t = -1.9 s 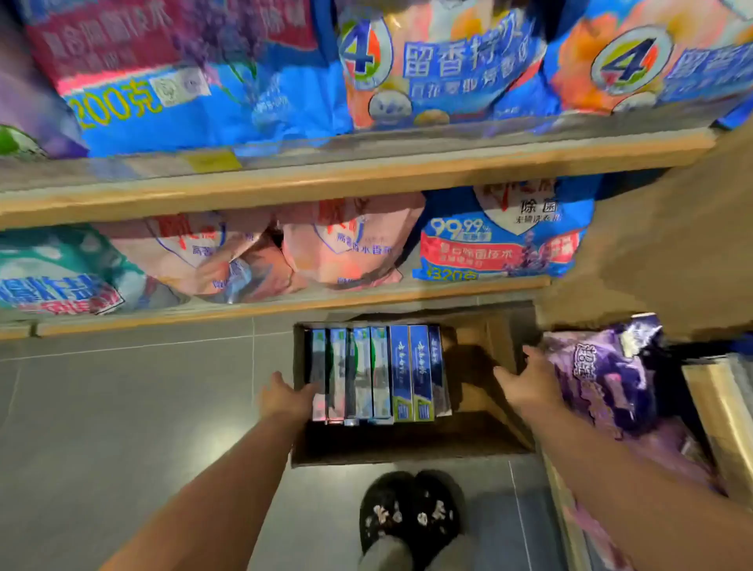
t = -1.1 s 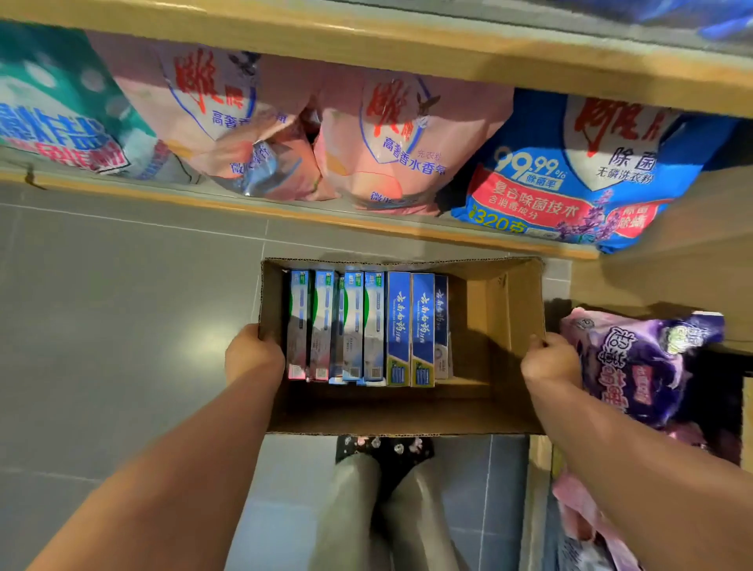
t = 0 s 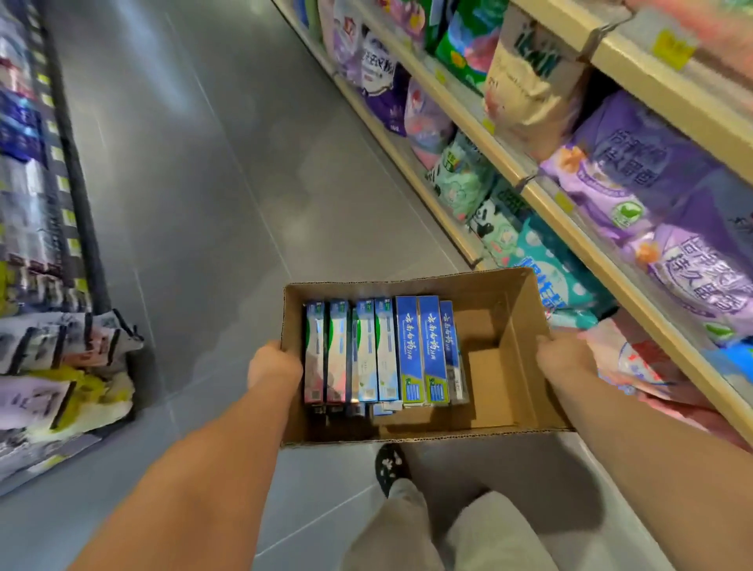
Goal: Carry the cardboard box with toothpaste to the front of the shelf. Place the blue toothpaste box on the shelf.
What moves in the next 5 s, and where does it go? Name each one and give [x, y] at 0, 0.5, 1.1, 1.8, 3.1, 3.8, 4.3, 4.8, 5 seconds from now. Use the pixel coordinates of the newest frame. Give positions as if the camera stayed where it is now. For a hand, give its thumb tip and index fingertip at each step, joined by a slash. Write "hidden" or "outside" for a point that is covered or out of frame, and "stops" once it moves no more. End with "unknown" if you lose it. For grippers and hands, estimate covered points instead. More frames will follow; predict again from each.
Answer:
open cardboard box: [418, 357] [345, 220] [247, 130] [152, 52] [47, 11] [57, 54] [86, 90] [94, 93] [94, 93]
left hand: [285, 355]/[289, 361] [229, 245]/[236, 251] [147, 156]/[152, 167] [71, 76]/[77, 90] outside/[4, 33] [35, 64]/[40, 72] [68, 100]/[73, 105] [64, 87]/[54, 94] [77, 83]/[72, 89]
right hand: [543, 337]/[549, 342] [433, 164]/[440, 171] [302, 65]/[313, 75] outside outside [33, 8]/[41, 14] [63, 50]/[69, 54] [58, 58]/[51, 58] [78, 79]/[77, 82]

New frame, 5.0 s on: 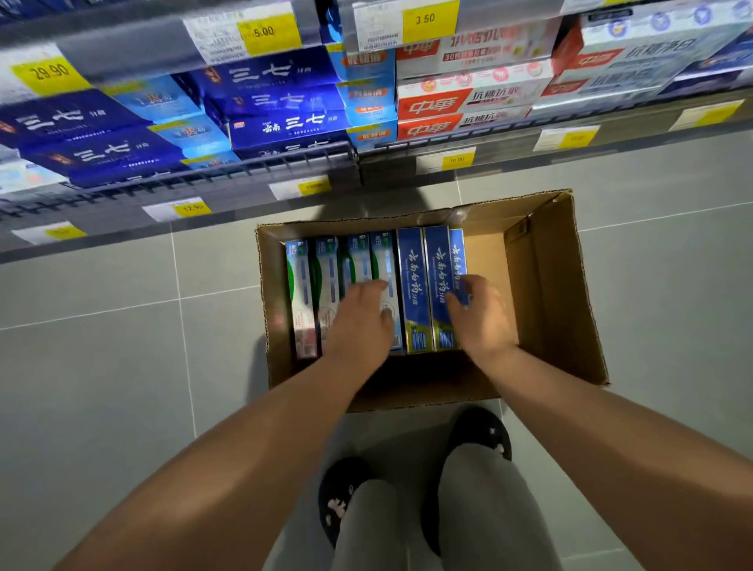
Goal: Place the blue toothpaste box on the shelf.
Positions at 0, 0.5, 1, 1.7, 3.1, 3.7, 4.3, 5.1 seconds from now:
blue Yunnan Baiyao toothpaste box: [441, 288] [463, 290] [603, 221] hidden hidden hidden hidden hidden
blue Yunnan Baiyao toothpaste box: [414, 290] [419, 284] [395, 235] hidden hidden hidden hidden hidden
left hand: [388, 306]/[386, 277] [438, 286]/[394, 259] [428, 240]/[385, 203] unknown
right hand: [443, 293]/[454, 276] [459, 297]/[470, 283] [527, 234]/[626, 186] unknown

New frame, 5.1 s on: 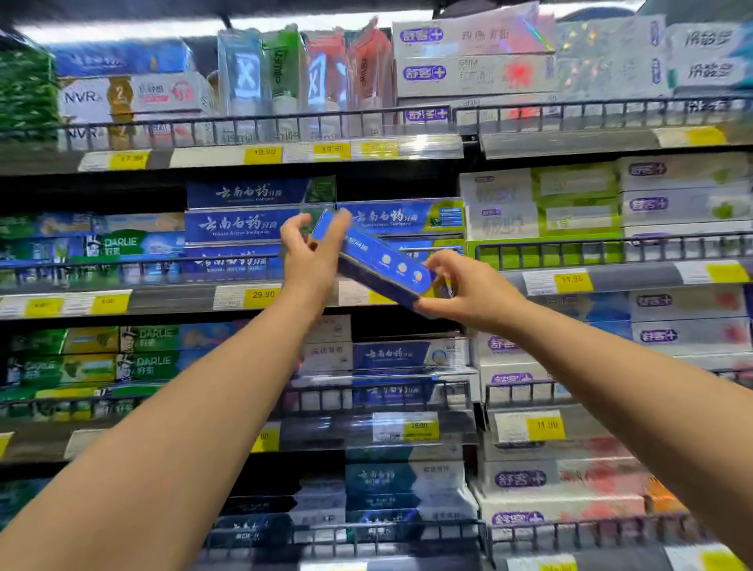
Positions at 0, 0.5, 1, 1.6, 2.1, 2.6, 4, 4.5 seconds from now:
blue Yunnan Baiyao toothpaste box: [376, 264] [408, 237] [400, 193] [397, 176] [400, 181] stops
left hand: [341, 209]/[319, 221] [362, 261]/[336, 213] [335, 207]/[322, 188] [335, 186]/[331, 176] [331, 190]/[338, 207] [332, 194]/[334, 196] [189, 195]/[187, 196] [201, 184]/[187, 189]
right hand: [415, 301]/[423, 274] [456, 243]/[456, 245] [450, 207]/[468, 166] [456, 176]/[463, 159] [461, 182]/[458, 186] [462, 191]/[461, 194] [286, 223]/[299, 205] [326, 209]/[349, 181]

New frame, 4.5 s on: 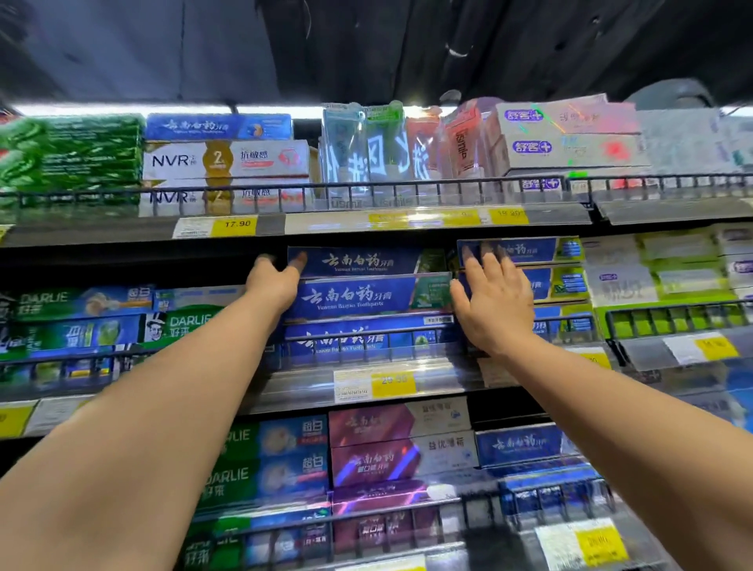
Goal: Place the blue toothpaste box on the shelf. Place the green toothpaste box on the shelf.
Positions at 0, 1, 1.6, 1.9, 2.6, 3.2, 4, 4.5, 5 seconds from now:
left hand: [300, 252]/[272, 258] [289, 270]/[284, 277] [462, 472]/[468, 454] outside unknown
right hand: [455, 277]/[469, 247] [438, 284]/[453, 254] [541, 482]/[542, 473] outside unknown

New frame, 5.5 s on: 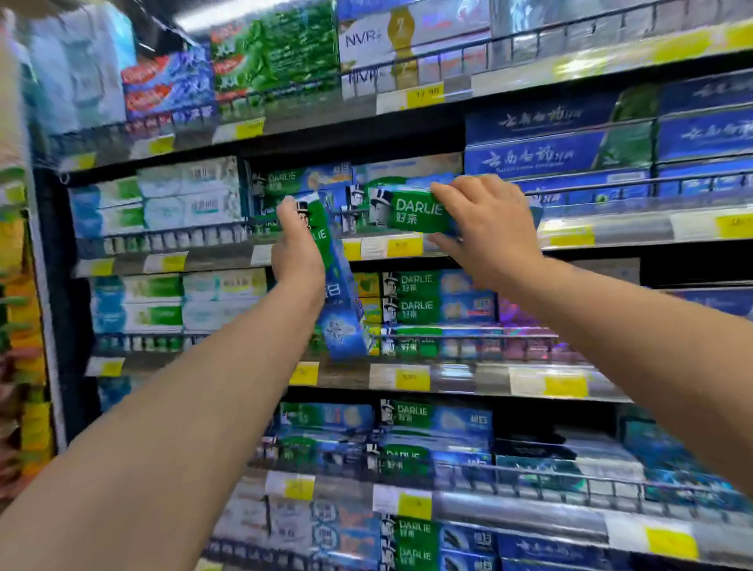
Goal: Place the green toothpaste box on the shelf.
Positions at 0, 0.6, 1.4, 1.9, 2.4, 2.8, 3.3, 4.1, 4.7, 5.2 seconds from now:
green and blue Darlie toothpaste box: [447, 212] [387, 181] [368, 184] stops
green and blue Darlie toothpaste box: [332, 277] [313, 240] [305, 210] [333, 226] [340, 171] [375, 144] [387, 154] [385, 155] [392, 151] [390, 151]
left hand: [292, 191]/[313, 219] [296, 168]/[302, 187] [247, 161]/[272, 176] [275, 189]/[295, 214] [288, 173]/[281, 171] [332, 166]/[315, 147] [350, 174]/[326, 144] [330, 173]/[328, 173] [341, 169]/[338, 173] [335, 163]/[325, 165]
right hand: [435, 244]/[442, 195] [373, 194]/[369, 155] [326, 252]/[344, 232] [385, 238]/[379, 208] [387, 174]/[413, 142] [420, 133]/[445, 105] [433, 142]/[452, 121] [440, 144]/[448, 147] [458, 148]/[464, 149] [456, 152]/[466, 149]

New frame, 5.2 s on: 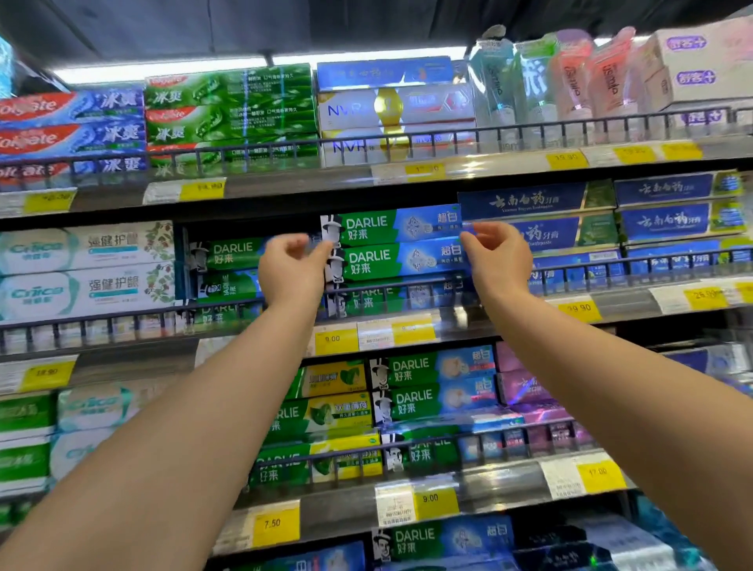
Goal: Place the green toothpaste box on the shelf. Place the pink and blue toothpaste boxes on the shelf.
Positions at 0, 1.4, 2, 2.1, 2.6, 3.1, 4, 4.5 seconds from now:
Darlie toothpaste box with pink end: hidden outside outside outside outside outside outside [424, 482]
left hand: [326, 235]/[309, 237] outside outside outside outside outside outside [358, 494]/[301, 522]
right hand: [465, 229]/[471, 227] outside outside outside outside outside outside [453, 556]/[450, 467]

